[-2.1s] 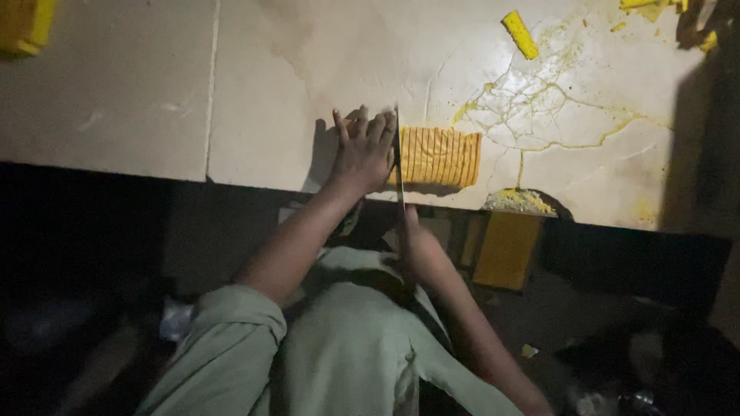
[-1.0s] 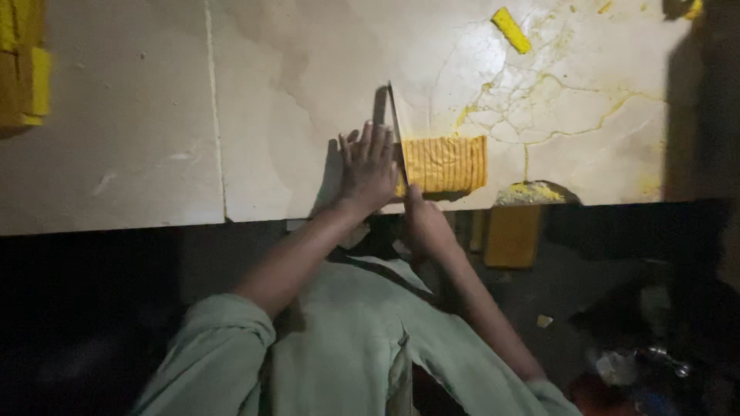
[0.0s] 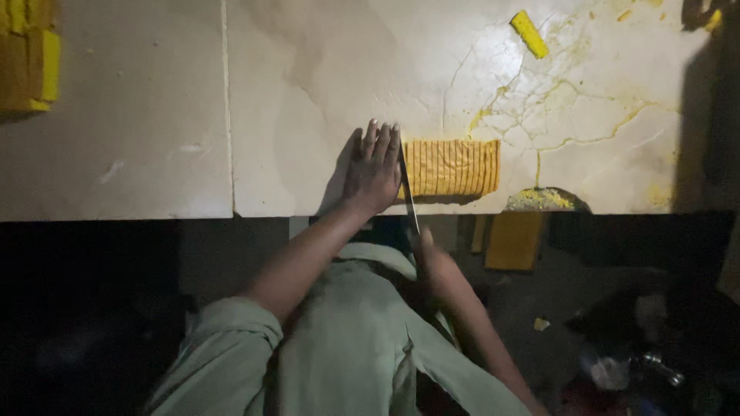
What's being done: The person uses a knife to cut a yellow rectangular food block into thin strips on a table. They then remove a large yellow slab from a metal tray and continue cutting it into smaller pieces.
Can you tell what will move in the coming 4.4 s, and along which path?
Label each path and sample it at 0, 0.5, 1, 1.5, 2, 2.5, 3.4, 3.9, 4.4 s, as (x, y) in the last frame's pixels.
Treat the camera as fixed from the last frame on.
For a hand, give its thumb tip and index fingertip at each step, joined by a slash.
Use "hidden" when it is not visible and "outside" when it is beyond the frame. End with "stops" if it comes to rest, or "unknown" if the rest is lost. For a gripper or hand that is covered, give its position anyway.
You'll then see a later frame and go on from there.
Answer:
long slicing knife: (410, 202) (395, 122) (395, 160) (401, 211) (387, 146) (383, 132) (376, 139) (374, 142) (369, 143)
left hand: (397, 168)/(393, 129) (391, 160)/(386, 124) (391, 161)/(386, 122) (388, 166)/(382, 127) (382, 162)/(376, 123) (377, 160)/(375, 121) (368, 162)/(366, 124) (369, 165)/(361, 126) (360, 167)/(354, 130)
right hand: (421, 241)/(418, 243) (395, 205)/(407, 181) (396, 222)/(406, 202) (405, 278)/(422, 263) (395, 198)/(391, 222) (373, 206)/(392, 180) (370, 222)/(387, 195) (356, 232)/(383, 206) (353, 217)/(370, 191)

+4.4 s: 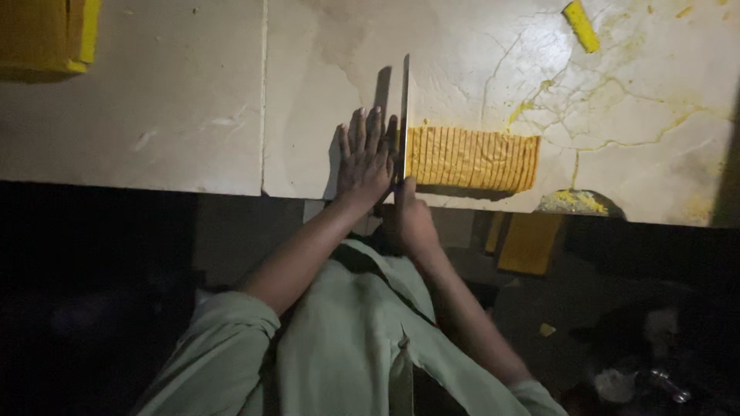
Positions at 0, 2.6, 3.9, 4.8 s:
long slicing knife: (405, 129) outside (313, 97) (557, 115)
sliced yellow cake block: (471, 159) (286, 97) hidden hidden
left hand: (391, 154)/(390, 115) (267, 119)/(219, 90) (230, 50)/outside (409, 128)/(397, 90)
right hand: (381, 204)/(401, 179) (340, 82)/(337, 62) (378, 129)/(371, 99) (619, 134)/(608, 119)

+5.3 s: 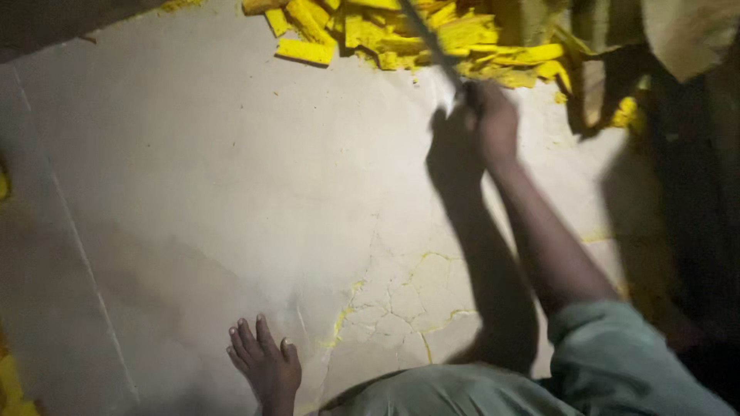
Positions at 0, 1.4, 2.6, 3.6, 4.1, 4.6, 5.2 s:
long slicing knife: (432, 44) hidden hidden (605, 202) stops
rectangular metal tray: hidden hidden hidden outside (337, 344) (336, 330) (337, 328)
large yellow cake slab: hidden hidden hidden outside (337, 344) (336, 328) (336, 331)
left hand: (287, 341)/(258, 318) (535, 348)/(547, 305) unknown
right hand: (473, 111)/(467, 102) outside (534, 336)/(526, 338) outside outside/(368, 412) (649, 278)/(659, 266) (602, 343)/(584, 336)

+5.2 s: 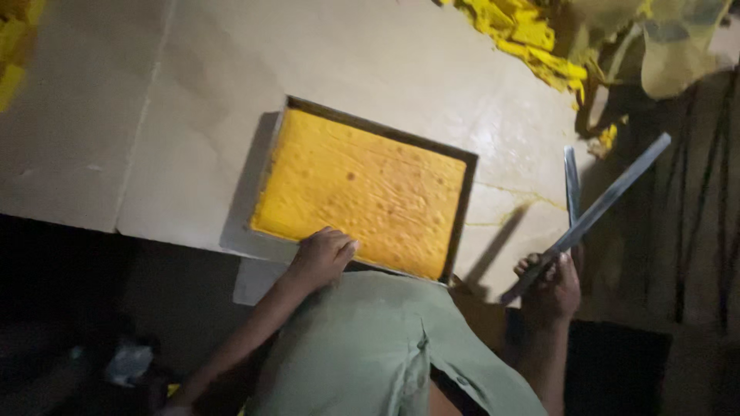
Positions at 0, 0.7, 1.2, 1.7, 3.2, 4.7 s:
rectangular metal tray: (364, 191) (361, 197) (373, 192) (366, 188) (374, 195) (375, 208)
large yellow cake slab: (362, 193) (361, 200) (371, 195) (363, 193) (371, 196) (371, 206)
long narrow metal blade: (592, 215) (400, 137) (514, 144) (491, 154) (398, 263) (292, 196)
left hand: (353, 245)/(342, 244) (309, 144)/(299, 130) (305, 142)/(296, 136) (302, 155)/(291, 133) (282, 181)/(273, 167) (277, 148)/(280, 140)
right hand: (563, 248)/(551, 246) (388, 138)/(354, 113) (456, 152)/(426, 144) (483, 177)/(477, 169) (337, 274)/(315, 236) (293, 219)/(295, 177)

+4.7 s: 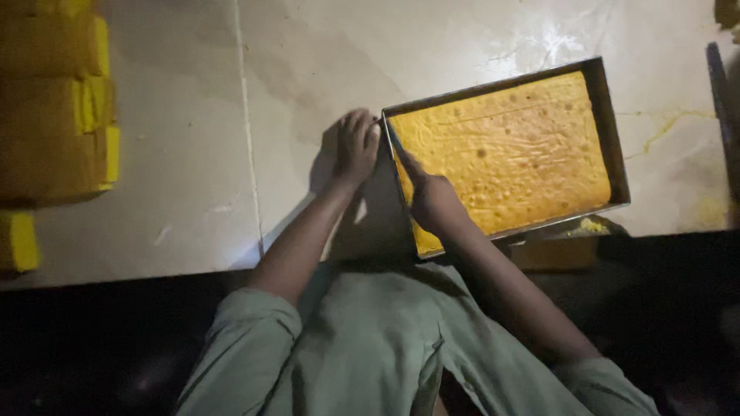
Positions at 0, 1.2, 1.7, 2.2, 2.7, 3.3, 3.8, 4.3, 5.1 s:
rectangular metal tray: (505, 159) (497, 161) (459, 171) (483, 161) (469, 140) (459, 146) (457, 150) (483, 119) outside
large yellow cake slab: (499, 159) (496, 162) (462, 170) (486, 163) hidden hidden hidden (469, 131) (469, 131)
long narrow metal blade: (412, 171) (596, 157) outside hidden hidden hidden hidden hidden hidden
left hand: (378, 124)/(376, 115) (386, 120)/(388, 107) (372, 112)/(360, 120) (368, 116)/(358, 138) (341, 216)/(327, 201) (341, 143)/(337, 132) (363, 153)/(346, 152) (358, 117)/(342, 102) (631, 146)/(659, 103)
right hand: (420, 195)/(410, 150) (591, 190)/(600, 155) (696, 109)/(717, 83) (583, 100)/(586, 96) (605, 180)/(593, 164) (565, 155)/(566, 150) (566, 155)/(569, 152) (608, 121)/(605, 112) outside

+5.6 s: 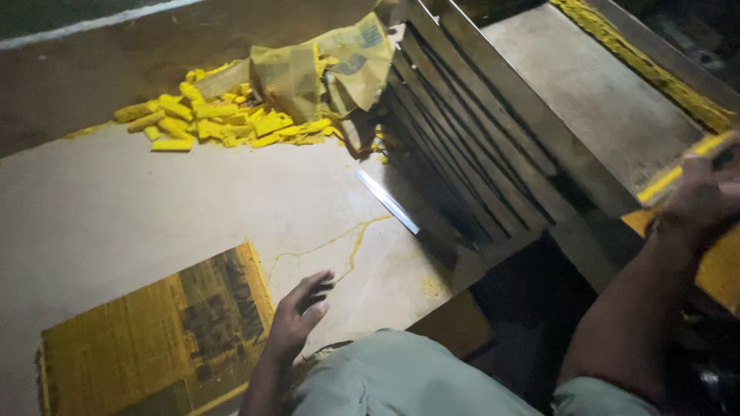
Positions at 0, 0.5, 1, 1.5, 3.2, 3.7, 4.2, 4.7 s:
printed paper liner sheet: (156, 341) (156, 341) (156, 341) (149, 340) (277, 202) hidden hidden hidden
left hand: (323, 308)/(326, 276) (266, 362)/(257, 341) (75, 405)/(70, 390) (71, 343)/(69, 341) (115, 415)/(118, 402) (149, 388)/(153, 373) outside/(247, 392) outside
right hand: (672, 157)/(695, 139) (314, 275)/(317, 273) (291, 273)/(294, 275) (294, 278)/(319, 285) (329, 120)/(333, 108) (302, 324)/(305, 318) (275, 394)/(277, 380) outside

